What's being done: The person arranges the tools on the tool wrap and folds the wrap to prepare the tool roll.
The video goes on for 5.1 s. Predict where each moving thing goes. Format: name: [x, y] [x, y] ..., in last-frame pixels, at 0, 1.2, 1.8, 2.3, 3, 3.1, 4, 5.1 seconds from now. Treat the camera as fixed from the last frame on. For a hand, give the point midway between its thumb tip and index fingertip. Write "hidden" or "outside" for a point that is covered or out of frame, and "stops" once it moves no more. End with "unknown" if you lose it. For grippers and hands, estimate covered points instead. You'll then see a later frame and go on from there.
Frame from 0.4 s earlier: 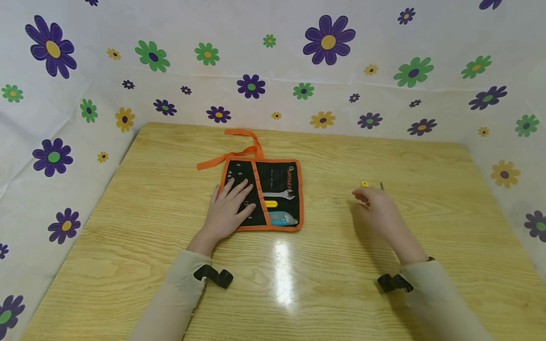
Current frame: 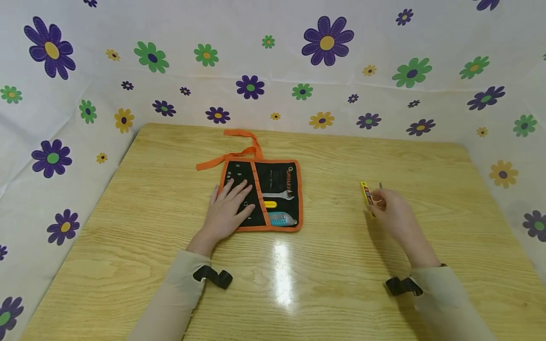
yellow blade case with red and black label: [368, 198] [361, 195] [332, 191] [302, 188] [278, 183] [277, 184] [274, 183] [269, 179]
right hand: [368, 201] [366, 201] [338, 195] [310, 192] [286, 185] [284, 185] [281, 184] [275, 176]

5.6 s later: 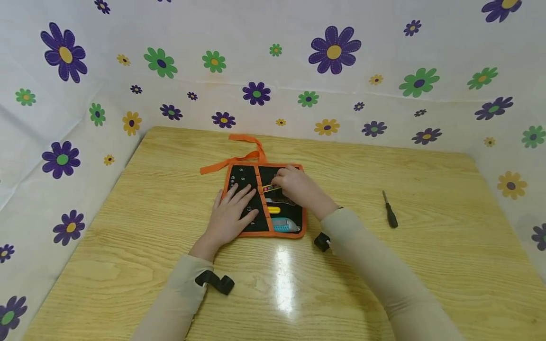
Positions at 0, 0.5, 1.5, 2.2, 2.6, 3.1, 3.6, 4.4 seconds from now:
right hand: [278, 187] [278, 189] [288, 188] [275, 189] [295, 189] [346, 195] [379, 199] [383, 208]

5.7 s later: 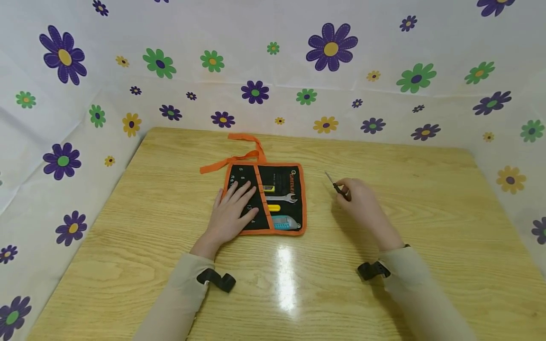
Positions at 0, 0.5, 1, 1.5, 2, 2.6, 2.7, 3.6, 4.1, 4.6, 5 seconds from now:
black-handled screwdriver: [337, 188] [303, 183] [282, 180] [274, 176] [270, 178] [271, 177] [271, 177] [267, 178] stops
right hand: [336, 190] [305, 184] [287, 181] [282, 176] [274, 178] [276, 176] [281, 176] [273, 180] [272, 180] [271, 199] [272, 218]

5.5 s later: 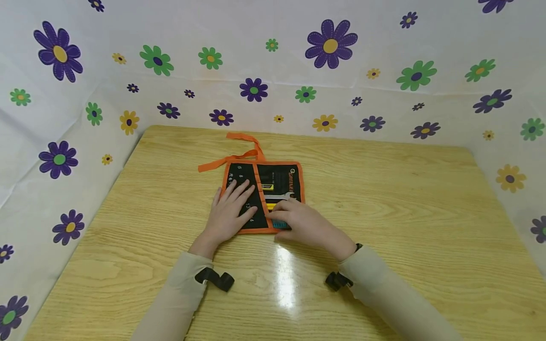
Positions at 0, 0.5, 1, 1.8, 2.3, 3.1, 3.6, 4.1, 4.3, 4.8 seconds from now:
black tool wrap with orange trim: [264, 197] [263, 196] [264, 191] [264, 187] [263, 185] [266, 188] [267, 186] [265, 184] stops
right hand: [271, 226] [270, 223] [271, 212] [275, 191] [272, 198] [277, 195] [279, 185] [278, 184] [279, 188] [280, 183]

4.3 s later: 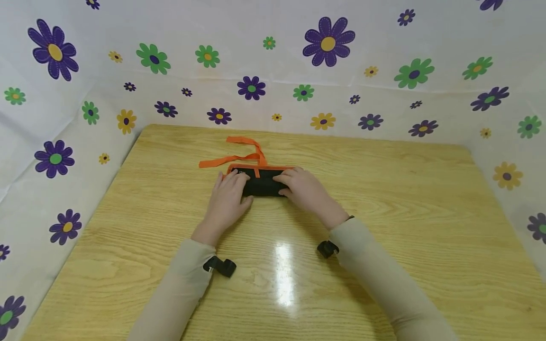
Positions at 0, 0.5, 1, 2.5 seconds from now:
left hand: [254, 187] [255, 179] [260, 176] [260, 174]
right hand: [277, 187] [278, 181] [279, 169] [282, 176]

